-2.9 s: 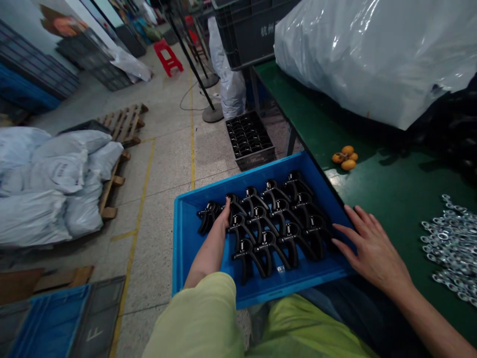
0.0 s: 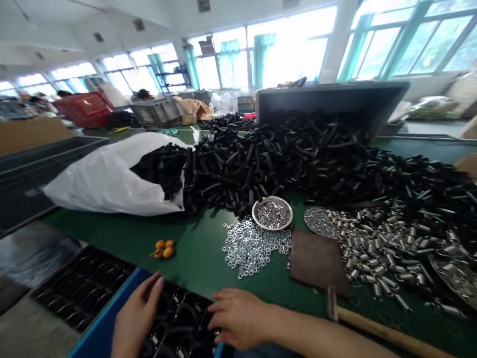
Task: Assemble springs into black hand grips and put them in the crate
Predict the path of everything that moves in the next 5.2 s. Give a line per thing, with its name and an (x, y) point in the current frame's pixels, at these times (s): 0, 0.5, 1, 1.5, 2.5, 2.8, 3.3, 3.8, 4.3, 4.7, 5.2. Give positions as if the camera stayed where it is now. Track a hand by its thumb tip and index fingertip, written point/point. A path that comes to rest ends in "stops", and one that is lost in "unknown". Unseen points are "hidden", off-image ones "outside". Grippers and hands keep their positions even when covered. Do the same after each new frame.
black grip handle with slot: hidden hidden (318, 190) (256, 258) (290, 290) (298, 291) (309, 306) (317, 308) (317, 305) (319, 295) (304, 291)
steel coil spring: hidden hidden hidden (394, 289) (327, 291) (326, 288) (332, 285) (335, 292) (340, 292) (339, 296) (310, 260)
left hand: (183, 268)/(183, 261) (308, 201)/(314, 198) (320, 196)/(316, 193) (266, 259)/(264, 255) (310, 281)/(304, 275) (319, 290)/(310, 284) (332, 298)/(321, 296) (340, 310)/(327, 303) (338, 306)/(326, 297) (345, 315)/(331, 302) (317, 276)/(317, 277)
right hand: (216, 344)/(211, 330) (365, 266)/(352, 260) (402, 295)/(405, 298) (391, 290)/(383, 283) (324, 291)/(320, 286) (323, 289)/(322, 286) (332, 288)/(327, 279) (336, 295)/(328, 293) (339, 293)/(331, 288) (341, 296)/(330, 293) (367, 305)/(363, 307)

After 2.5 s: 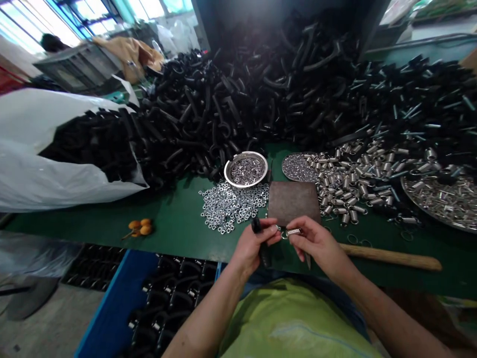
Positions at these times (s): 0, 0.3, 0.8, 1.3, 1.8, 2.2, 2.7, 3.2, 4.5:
black grip handle with slot: (260, 239) (267, 239) (279, 248) (285, 248) (286, 246) (288, 237) (274, 236) (298, 241) (284, 226)
steel coil spring: (293, 233) (293, 230) (298, 227) (299, 234) (304, 232) (303, 236) (280, 208) (305, 215) (276, 200)
left hand: (278, 228)/(274, 223) (285, 233)/(279, 229) (298, 238)/(291, 237) (306, 246)/(296, 241) (304, 243)/(296, 237) (311, 248)/(299, 240) (285, 221)/(289, 221) (300, 222)/(309, 240) (280, 204)/(283, 213)
right hand: (288, 234)/(288, 230) (289, 232)/(290, 229) (298, 229)/(294, 223) (300, 236)/(291, 236) (303, 233)/(295, 230) (305, 235)/(295, 235) (336, 233)/(332, 235) (307, 229)/(302, 226) (359, 158)/(358, 151)

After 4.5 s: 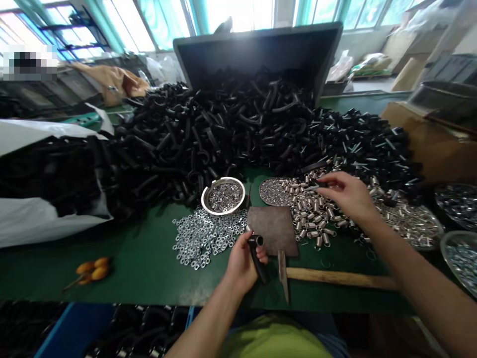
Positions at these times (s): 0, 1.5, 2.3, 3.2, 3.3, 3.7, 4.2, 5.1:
black grip handle with slot: (257, 258) (245, 246) (258, 240) (257, 244) (255, 244) (258, 244) (243, 231) (247, 255)
steel coil spring: (250, 230) (244, 228) hidden hidden hidden (264, 228) (256, 224) (250, 224)
adjusting screw with black knob: (322, 184) (259, 245) (261, 247) (261, 248) (261, 248) (261, 248) (254, 244) (241, 235)
left hand: (254, 234)/(256, 244) (249, 237)/(253, 240) (265, 255)/(255, 234) (263, 254)/(255, 236) (262, 252)/(254, 236) (265, 257)/(260, 230) (253, 232)/(248, 224) (237, 229)/(251, 234)
right hand: (317, 188)/(316, 182) (259, 246)/(257, 236) (226, 196)/(227, 198) (257, 232)/(253, 235) (256, 235)/(254, 238) (277, 195)/(275, 196) (280, 193)/(279, 194) (260, 232)/(257, 237)

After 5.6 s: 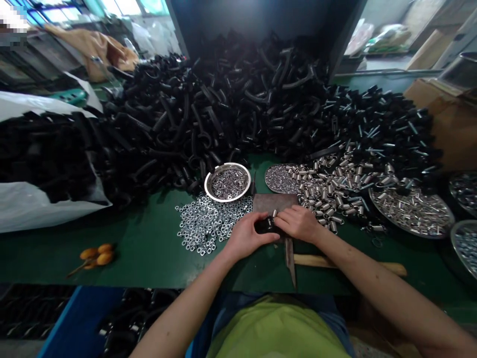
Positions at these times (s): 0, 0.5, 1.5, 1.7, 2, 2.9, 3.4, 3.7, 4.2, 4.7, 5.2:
black grip handle with slot: (265, 227) (266, 233) (267, 231) (265, 229) (262, 231) (265, 259) (269, 234) (288, 245) (284, 243) (290, 266) (286, 257)
steel coil spring: (275, 214) (276, 222) (285, 228) (287, 229) (291, 235) (284, 246) (286, 225) (287, 215) (287, 210) (279, 223) (268, 224)
adjusting screw with black knob: (262, 232) (271, 238) (272, 237) (271, 234) (269, 236) (271, 271) (288, 234) (295, 228) (301, 227) (299, 248) (287, 238)
black hooked grip handle: hidden hidden hidden hidden hidden hidden hidden (190, 186) (133, 167) (252, 234) (250, 233)
wooden-handled hammer: (332, 263) (334, 263) (333, 257) (349, 283) (332, 274) stops
left hand: (277, 238)/(270, 216) (274, 247)/(266, 224) (276, 247)/(267, 226) (275, 240)/(262, 221) (276, 242)/(260, 223) (277, 287)/(269, 246) (279, 242)/(270, 223) (185, 185)/(197, 180) (139, 167)/(141, 165) (284, 255)/(259, 228) (275, 246)/(252, 211)
right hand: (277, 220)/(278, 222) (321, 266)/(321, 257) (319, 252)/(309, 234) (334, 279)/(322, 261) (306, 245)/(295, 236) (277, 249)/(281, 244) (277, 227)/(275, 215) (281, 225)/(278, 224) (285, 222)/(280, 219) (277, 239)/(274, 243) (281, 229)/(276, 235)

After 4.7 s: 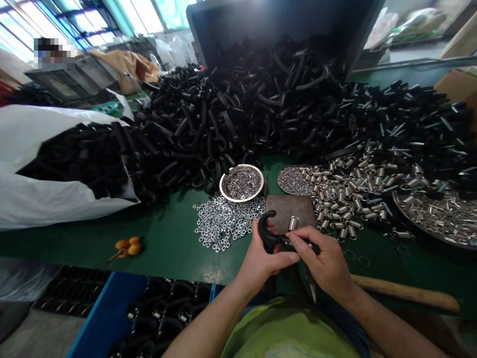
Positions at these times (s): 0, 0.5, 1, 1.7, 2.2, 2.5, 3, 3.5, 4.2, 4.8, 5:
black grip handle with slot: (304, 266) (300, 258) (291, 261) (288, 239) (288, 239) (288, 239) (288, 239) (289, 241) (289, 240) (287, 243) (285, 245)
steel coil spring: (293, 223) (281, 224) (283, 224) (279, 212) stops
adjusting screw with black knob: (315, 249) (302, 239) (299, 231) (296, 222) (296, 222) (296, 222) (296, 222) (297, 223) (297, 223) (297, 226) (289, 221)
black hooked grip handle: (266, 233) (264, 232) (268, 235) (267, 229) (267, 229) (267, 229) (267, 229) (272, 219) (272, 218) (270, 222) (269, 221)
wooden-handled hammer: (367, 284) (367, 284) (367, 284) (367, 284) (367, 284) (367, 284) (367, 284) (367, 284) (332, 224) (332, 242) (334, 255)
left hand: (298, 255)/(273, 227) (289, 246)/(266, 211) (289, 251)/(272, 215) (249, 192)/(250, 188) (240, 183)/(240, 184) (241, 184)/(239, 188) (263, 221)/(264, 219) (277, 218)/(276, 220) (277, 228)/(279, 223) (270, 231)/(268, 228) (269, 232)/(267, 227)
right hand: (291, 238)/(288, 242) (295, 229)/(290, 235) (274, 229)/(279, 233) (265, 192)/(268, 196) (245, 177)/(245, 175) (271, 191)/(270, 194) (280, 203)/(273, 200) (312, 246)/(313, 240) (305, 214)/(297, 204) (312, 234)/(304, 220) (308, 244)/(300, 228)

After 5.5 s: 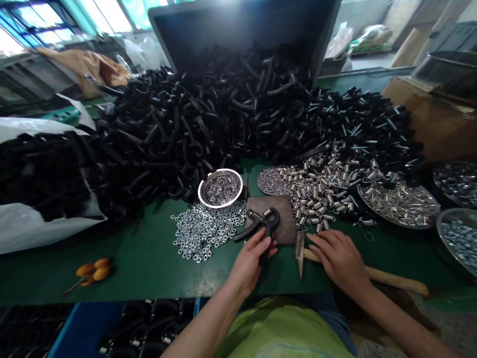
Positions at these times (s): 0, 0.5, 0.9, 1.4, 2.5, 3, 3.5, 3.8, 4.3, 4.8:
black grip handle with slot: (248, 232) (257, 234) (257, 234) (257, 234) (260, 225) stops
black hooked grip handle: (268, 234) (277, 236) stops
wooden-handled hammer: (347, 266) (339, 262) (339, 262) (339, 262) (344, 265) (331, 245) (309, 230) (315, 222) (318, 229) (320, 236)
left hand: (270, 238)/(268, 227) (267, 202)/(269, 198) (272, 186)/(272, 187) (270, 186)/(268, 185) (272, 225)/(269, 223) (270, 225)/(269, 221) (272, 224)/(269, 223) (271, 223)/(270, 223) (269, 222)/(270, 222) (264, 226)/(269, 222)
right hand: (314, 245)/(308, 236) (280, 182)/(281, 185) (286, 180)/(283, 179) (276, 209)/(274, 211) (329, 267)/(327, 256) (320, 241)/(314, 237) (305, 222)/(297, 209) (307, 223)/(299, 206) (314, 227)/(305, 216) (316, 234)/(307, 223)

